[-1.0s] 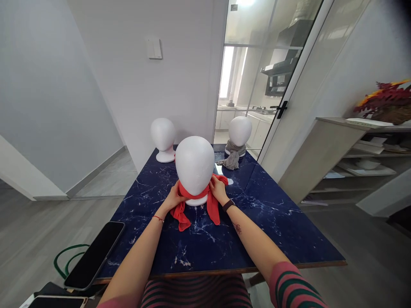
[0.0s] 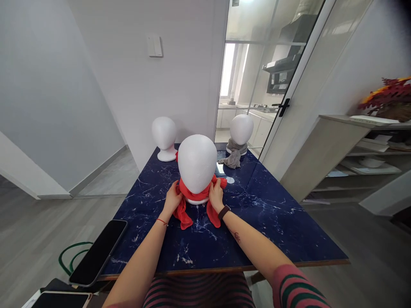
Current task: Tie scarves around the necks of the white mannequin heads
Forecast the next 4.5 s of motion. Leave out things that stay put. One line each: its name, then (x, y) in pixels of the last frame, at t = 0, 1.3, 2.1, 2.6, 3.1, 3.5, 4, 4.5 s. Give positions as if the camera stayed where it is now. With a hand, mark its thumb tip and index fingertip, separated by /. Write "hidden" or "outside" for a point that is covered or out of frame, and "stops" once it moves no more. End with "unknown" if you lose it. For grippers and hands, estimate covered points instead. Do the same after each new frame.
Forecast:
coral red scarf: (196, 196) (197, 197) (200, 199) (201, 215) (196, 221) (196, 221) (194, 221) (196, 225)
left hand: (182, 192)/(181, 181) (179, 189)/(182, 188) (182, 192)/(185, 191) (189, 207)/(188, 205) (190, 218)/(193, 217) (203, 223)/(202, 231) (191, 223)/(191, 214) (197, 220)/(198, 218)
right hand: (213, 182)/(213, 181) (225, 178)/(223, 179) (225, 213)/(223, 209) (191, 246)/(185, 236) (178, 253)/(178, 253) (203, 215)/(202, 214) (209, 209)/(211, 213) (204, 207)/(203, 208)

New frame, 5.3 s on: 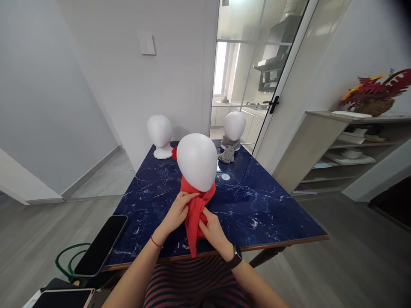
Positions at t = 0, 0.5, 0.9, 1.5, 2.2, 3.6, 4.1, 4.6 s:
left hand: (186, 208)/(199, 195) (194, 206)/(198, 195) (197, 208)/(196, 197) (191, 205)/(193, 190) (192, 205)/(196, 206) (191, 204)/(194, 203) (186, 201)/(188, 200) (195, 210)/(196, 206)
right hand: (200, 219)/(194, 211) (195, 221)/(192, 219) (204, 208)/(194, 206) (198, 206)/(192, 204) (204, 195)/(204, 208) (197, 208)/(196, 210) (193, 210)/(191, 212) (195, 207)/(194, 202)

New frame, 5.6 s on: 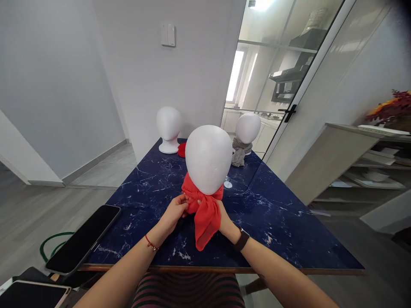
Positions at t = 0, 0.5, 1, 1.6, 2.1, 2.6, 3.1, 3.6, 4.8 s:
coral red scarf: (205, 210) (205, 211) (204, 211) (202, 208) (203, 209) (204, 210) (202, 205) (200, 201) (200, 207)
left hand: (189, 208)/(193, 202) (189, 208)/(195, 198) (193, 207)/(196, 201) (184, 203)/(185, 201) (194, 208)/(196, 201) (193, 212)/(197, 206) (189, 197)/(188, 194) (172, 190)/(172, 187) (206, 226)/(200, 235)

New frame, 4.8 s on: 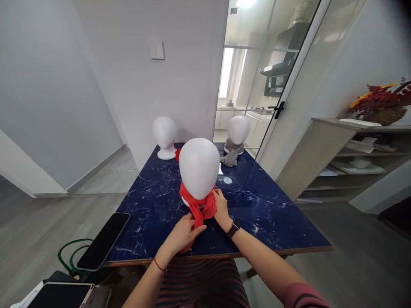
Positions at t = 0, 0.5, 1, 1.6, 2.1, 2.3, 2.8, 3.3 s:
coral red scarf: (198, 208) (194, 211) (196, 213) (196, 214) (196, 212) (196, 216) (197, 218) (201, 218)
left hand: (203, 223)/(199, 231) (191, 210)/(191, 210) (197, 204)/(196, 209) (191, 213)/(190, 212) (195, 227)/(194, 220) (184, 211)/(186, 205) (182, 183)/(187, 182) unknown
right hand: (210, 197)/(207, 195) (201, 233)/(194, 230) (201, 206)/(200, 212) (206, 213)/(205, 216) (203, 237)/(201, 230) (219, 207)/(217, 204) (212, 186)/(208, 188) (210, 182)/(206, 182)

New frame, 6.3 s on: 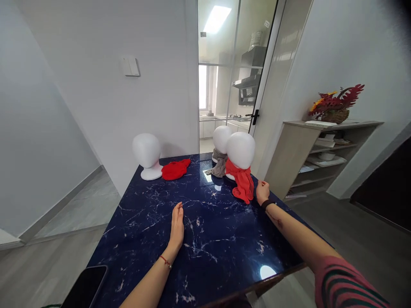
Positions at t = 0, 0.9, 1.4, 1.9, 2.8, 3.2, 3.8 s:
left hand: (180, 209)/(182, 203) (189, 219)/(191, 217) (180, 218)/(181, 216) (175, 209)/(176, 206) unknown
right hand: (257, 181)/(259, 181) (188, 224)/(184, 225) (189, 223)/(184, 223) (187, 220)/(184, 223) (173, 178)/(176, 165) (172, 175)/(177, 165) (181, 172)/(181, 170)

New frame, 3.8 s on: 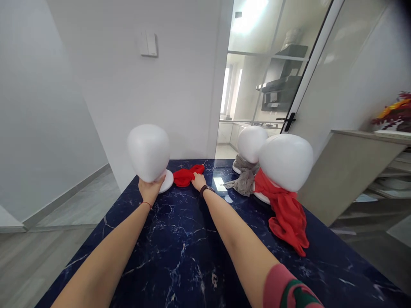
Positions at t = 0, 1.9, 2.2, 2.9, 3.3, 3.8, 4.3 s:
white mannequin head: (150, 157) (176, 223) (192, 222) (194, 232) (194, 227) stops
bright red scarf: (186, 176) (254, 243) (249, 241) (257, 256) outside outside outside
left hand: (165, 176)/(150, 171) (200, 267)/(172, 238) (207, 269)/(173, 236) outside/(171, 280) outside outside unknown
right hand: (192, 179)/(192, 176) (268, 225)/(255, 228) (271, 230)/(261, 222) (272, 232)/(262, 226) (278, 292)/(256, 264) (281, 285)/(267, 281) (338, 215)/(313, 211)

